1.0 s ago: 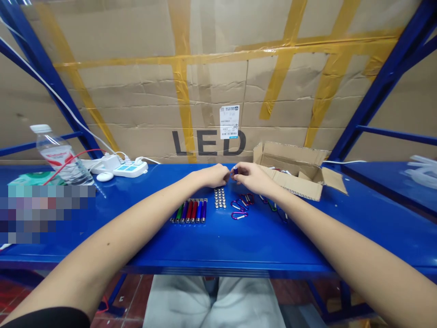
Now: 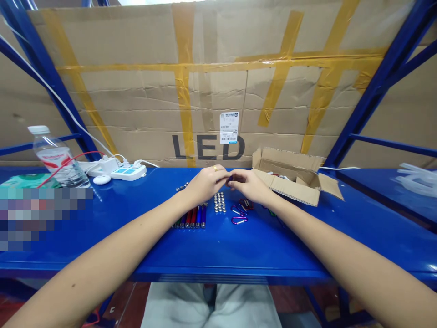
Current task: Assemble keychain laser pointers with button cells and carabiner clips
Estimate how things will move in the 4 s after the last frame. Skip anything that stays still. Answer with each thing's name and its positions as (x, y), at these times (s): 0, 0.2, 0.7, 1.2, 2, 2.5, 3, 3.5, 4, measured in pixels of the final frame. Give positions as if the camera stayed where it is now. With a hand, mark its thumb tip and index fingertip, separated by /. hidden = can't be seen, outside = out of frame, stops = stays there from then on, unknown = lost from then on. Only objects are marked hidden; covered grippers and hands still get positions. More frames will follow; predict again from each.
silver end cap: hidden hidden hidden (217, 177) (226, 174) (228, 175) stops
left hand: (229, 178)/(234, 178) (216, 166)/(222, 164) (198, 183)/(199, 185) (213, 178)/(218, 179) (228, 172)/(225, 174) (230, 173)/(227, 176) stops
right hand: (229, 184)/(226, 183) (231, 183)/(227, 181) (229, 183)/(225, 182) (229, 183)/(224, 182) (232, 180)/(230, 175) (233, 175)/(229, 177) (233, 177)/(230, 179) (230, 177)/(230, 184) (229, 176)/(231, 181)

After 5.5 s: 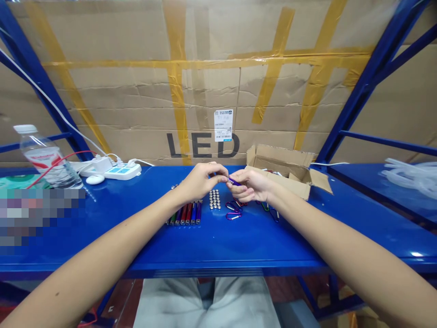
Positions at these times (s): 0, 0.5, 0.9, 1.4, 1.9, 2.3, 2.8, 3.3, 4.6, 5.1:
blue laser pointer body: (234, 182) (235, 180) (238, 174) (238, 174) (229, 182) (228, 181) (224, 183) (226, 177) stops
silver end cap: (227, 177) (226, 171) (206, 172) (223, 175) (220, 179) (220, 179) hidden hidden hidden hidden
left hand: (227, 178)/(228, 180) (224, 170)/(223, 171) (206, 173)/(207, 173) (218, 178)/(220, 181) (187, 183)/(187, 183) (190, 183)/(192, 183) (218, 174)/(220, 171) (220, 174)/(219, 173) (221, 177)/(220, 178) (222, 179)/(221, 180)
right hand: (229, 181)/(234, 186) (230, 177)/(232, 182) (235, 168)/(235, 172) (234, 168)/(234, 172) (225, 175)/(226, 178) (222, 174)/(224, 178) (218, 177)/(222, 182) (219, 182)/(219, 179) (226, 178)/(224, 178) (223, 179)/(219, 183)

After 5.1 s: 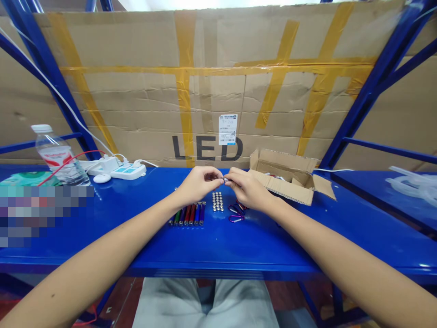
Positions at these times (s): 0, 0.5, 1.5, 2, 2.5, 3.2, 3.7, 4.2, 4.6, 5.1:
blue laser pointer body: (229, 180) (228, 183) (230, 183) (230, 190) (236, 193) (226, 182) (227, 186) (221, 179) (222, 176) (224, 176)
silver end cap: (224, 179) (224, 182) (223, 182) (224, 187) (229, 189) (223, 174) (228, 176) hidden hidden hidden
left hand: (226, 181)/(225, 183) (224, 184)/(225, 185) (224, 183)/(223, 185) (224, 187)/(227, 189) (228, 190)/(234, 193) (225, 177)/(226, 174) (229, 177)/(228, 174) (189, 147)/(212, 158) (192, 148)/(213, 159) (194, 149)/(215, 160)
right hand: (227, 182)/(222, 186) (226, 185)/(228, 193) (226, 185)/(229, 185) (224, 186)/(231, 196) (232, 193)/(232, 197) (222, 177)/(222, 180) (226, 189)/(229, 186) (225, 180)/(219, 179) (228, 178)/(220, 177) (229, 177)/(222, 177)

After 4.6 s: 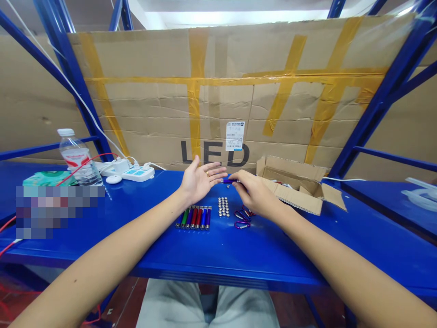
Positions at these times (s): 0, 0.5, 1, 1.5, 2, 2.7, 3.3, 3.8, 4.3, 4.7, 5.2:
blue laser pointer body: (229, 181) (231, 181) (235, 180) (236, 183) (233, 191) (238, 187) (241, 186) (232, 187) stops
silver end cap: hidden hidden hidden hidden (228, 186) (219, 182) (222, 186) (222, 186) hidden hidden hidden
left hand: (200, 153)/(221, 164) (203, 154)/(223, 166) (233, 187)/(235, 189) (228, 183)/(236, 183) (224, 184)/(228, 189) (218, 182)/(217, 185) (204, 178)/(207, 179) (194, 185)/(196, 186) (226, 184)/(228, 185) (226, 182)/(232, 184) (227, 185)/(228, 180)
right hand: (235, 183)/(227, 183) (236, 182)/(229, 183) (232, 179)/(232, 179) (231, 183)/(229, 178) (228, 186)/(228, 182) (232, 181)/(234, 179) (236, 176)/(238, 177) (228, 187)/(227, 183) (228, 186)/(228, 185) (231, 188)/(231, 182) (233, 186)/(230, 189)

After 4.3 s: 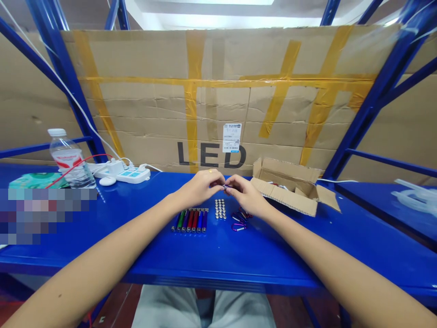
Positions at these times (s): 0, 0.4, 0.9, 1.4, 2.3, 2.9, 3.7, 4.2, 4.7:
blue laser pointer body: (229, 187) (233, 187) (231, 188) (233, 188) (239, 194) (233, 186) (233, 190) (240, 197) (243, 197)
silver end cap: (223, 185) (227, 186) (226, 187) (226, 187) (232, 190) (227, 185) (228, 190) (233, 194) (235, 194)
left hand: (223, 186)/(225, 187) (224, 184)/(229, 186) (224, 187)/(225, 182) (225, 186)/(226, 184) (229, 189)/(233, 190) (227, 187)/(226, 186) (226, 191)/(226, 194) (232, 198)/(230, 201) (232, 195)/(228, 200)
right hand: (225, 188)/(225, 187) (228, 190)/(228, 184) (231, 188)/(227, 191) (231, 190)/(230, 190) (232, 190)/(237, 190) (231, 188)/(227, 188) (231, 191)/(232, 193) (230, 192)/(239, 201) (233, 194)/(245, 198)

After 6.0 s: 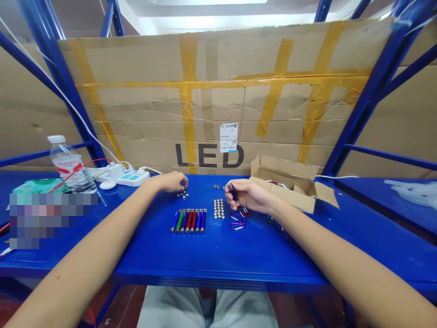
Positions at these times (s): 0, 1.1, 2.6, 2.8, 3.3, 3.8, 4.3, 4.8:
left hand: (180, 189)/(185, 190) (223, 185)/(230, 186) (221, 189)/(221, 190) (221, 191)/(222, 191) (223, 189)/(223, 190) (224, 190)/(224, 192) stops

